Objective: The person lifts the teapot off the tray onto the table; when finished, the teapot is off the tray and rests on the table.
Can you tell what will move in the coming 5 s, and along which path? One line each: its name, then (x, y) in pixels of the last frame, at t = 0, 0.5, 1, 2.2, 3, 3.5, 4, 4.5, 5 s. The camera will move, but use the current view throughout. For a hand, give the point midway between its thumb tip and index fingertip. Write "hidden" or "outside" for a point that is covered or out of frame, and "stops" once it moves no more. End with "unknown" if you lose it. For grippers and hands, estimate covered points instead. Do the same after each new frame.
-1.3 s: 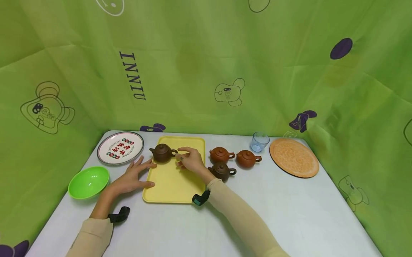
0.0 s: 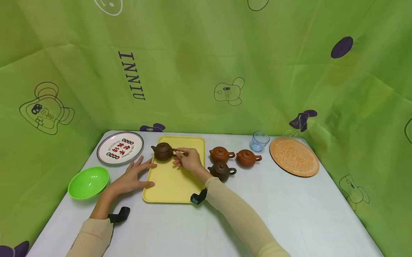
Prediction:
dark brown clay teapot: (163, 152) (165, 152) (170, 148) (210, 150) (235, 159) (247, 165) (250, 172) stops
right hand: (174, 151) (177, 149) (183, 145) (226, 148) (251, 157) (263, 164) (265, 172) (264, 174) (264, 175)

